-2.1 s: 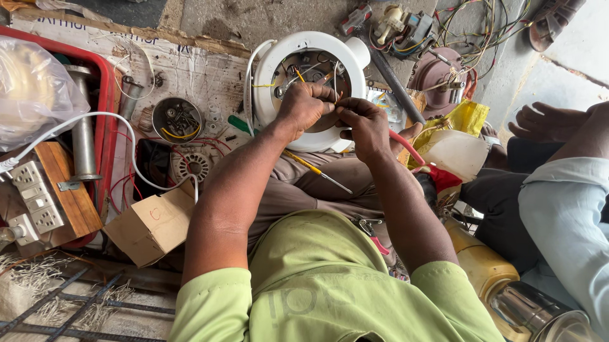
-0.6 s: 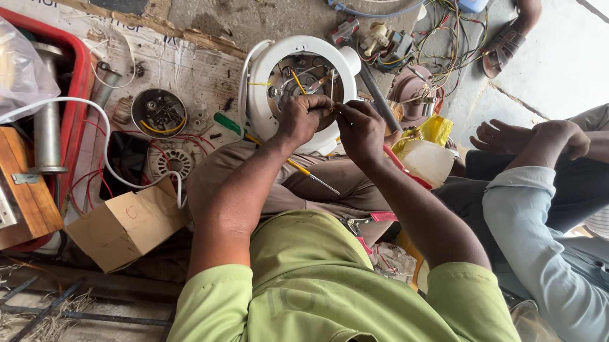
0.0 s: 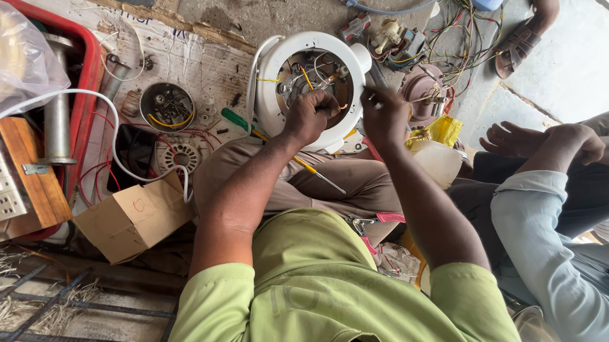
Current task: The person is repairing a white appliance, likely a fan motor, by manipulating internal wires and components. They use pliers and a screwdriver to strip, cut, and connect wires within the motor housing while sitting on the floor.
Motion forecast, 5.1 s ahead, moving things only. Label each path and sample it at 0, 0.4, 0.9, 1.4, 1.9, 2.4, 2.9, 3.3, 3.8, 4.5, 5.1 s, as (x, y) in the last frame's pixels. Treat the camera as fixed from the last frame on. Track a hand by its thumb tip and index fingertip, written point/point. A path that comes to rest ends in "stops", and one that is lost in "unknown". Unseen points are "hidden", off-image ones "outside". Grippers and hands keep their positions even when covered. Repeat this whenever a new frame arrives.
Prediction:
yellow and white motor wires: (340, 106) (331, 97) (342, 87) (341, 94) (341, 95) (342, 98) (342, 99) (340, 102) stops
left hand: (333, 110)/(337, 108) (327, 111)/(329, 103) (336, 90)/(336, 85) (337, 98)/(340, 93) (339, 102)/(340, 99) (338, 103)/(333, 98) (336, 101)/(322, 94) stops
right hand: (360, 94)/(360, 86) (335, 93)/(336, 83) (346, 101)/(346, 93) (349, 98)/(348, 91) (348, 100)/(348, 93) (349, 101)/(359, 88) (351, 102)/(350, 100) (343, 114)/(343, 98) (346, 102)/(344, 110) (344, 115)/(343, 101) (352, 106)/(347, 111)

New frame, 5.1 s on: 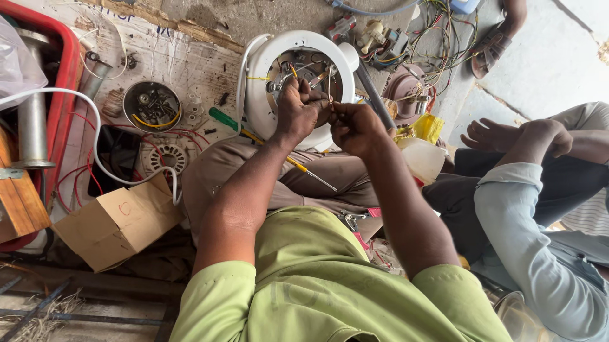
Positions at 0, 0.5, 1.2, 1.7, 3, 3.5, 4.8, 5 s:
red-handled pliers: (389, 147) (389, 147) (373, 134) (368, 131) (373, 141) stops
yellow and white motor wires: (331, 102) (330, 98) (330, 91) (321, 93) (308, 87) (304, 82) (306, 79) (311, 75)
left hand: (325, 99)/(310, 88) (325, 100)/(309, 88) (322, 94)/(318, 84) (287, 74)/(273, 80) (286, 56)/(285, 60) (293, 59)/(288, 53) (282, 77)/(278, 70) (287, 75)/(284, 67)
right hand: (342, 103)/(338, 107) (333, 113)/(336, 99) (369, 103)/(357, 113) (377, 126)/(369, 125) (324, 76)/(320, 73) (320, 78)/(318, 71) (315, 83)/(321, 67) (313, 86)/(318, 74)

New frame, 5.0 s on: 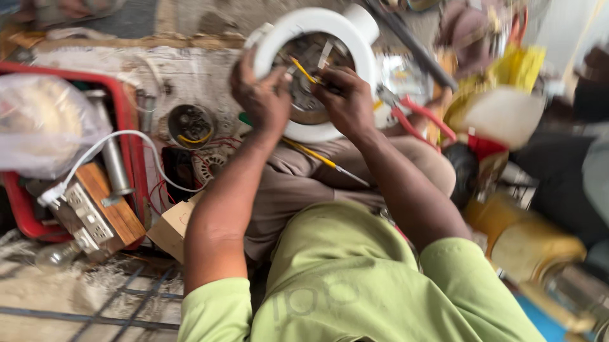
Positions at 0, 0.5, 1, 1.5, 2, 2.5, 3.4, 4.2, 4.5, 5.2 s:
yellow and white motor wires: (310, 77) (315, 70) (303, 81) (308, 86) (312, 98) (318, 83) (317, 72) (307, 77) stops
left hand: (289, 80)/(283, 74) (268, 61)/(271, 56) (292, 67)/(290, 61) (309, 99)/(308, 90) (320, 106)/(318, 97) (333, 106)/(337, 91) (314, 89)/(313, 77) (298, 75)/(304, 69) (303, 69)/(307, 63) (310, 68)/(315, 64)
right hand: (314, 90)/(317, 75) (316, 81)/(318, 62) (302, 90)/(303, 73) (315, 98)/(321, 70) (289, 82)/(294, 64) (304, 67)/(302, 56) (301, 47)/(301, 41) (309, 65)/(304, 57) (301, 70)/(296, 62) (301, 75)/(292, 68)

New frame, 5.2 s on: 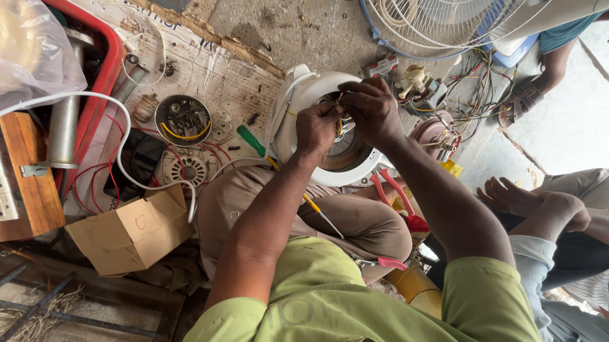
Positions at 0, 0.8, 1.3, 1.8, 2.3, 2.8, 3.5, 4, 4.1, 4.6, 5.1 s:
red-handled pliers: (388, 187) (388, 187) (388, 187) (388, 187) (388, 187) (379, 173) (421, 172) (390, 130) (390, 126) (386, 123) (385, 133)
left hand: (343, 106)/(345, 105) (339, 105)/(342, 99) (344, 111)/(348, 109) (337, 106)/(341, 104) (330, 104)/(335, 103) (330, 100)/(336, 100) (331, 101)/(337, 97) (334, 105)/(335, 99) (335, 105)/(334, 98) (335, 108)/(338, 100) (339, 107)/(339, 100)
right hand: (344, 108)/(342, 99) (347, 100)/(356, 84) (350, 100)/(352, 94) (409, 170)/(407, 172) (367, 280)/(371, 276) (369, 182)/(380, 180) (427, 200)/(421, 208) (408, 165)/(412, 158) (407, 160)/(411, 152) (404, 154)/(407, 144) (418, 152)/(413, 162)

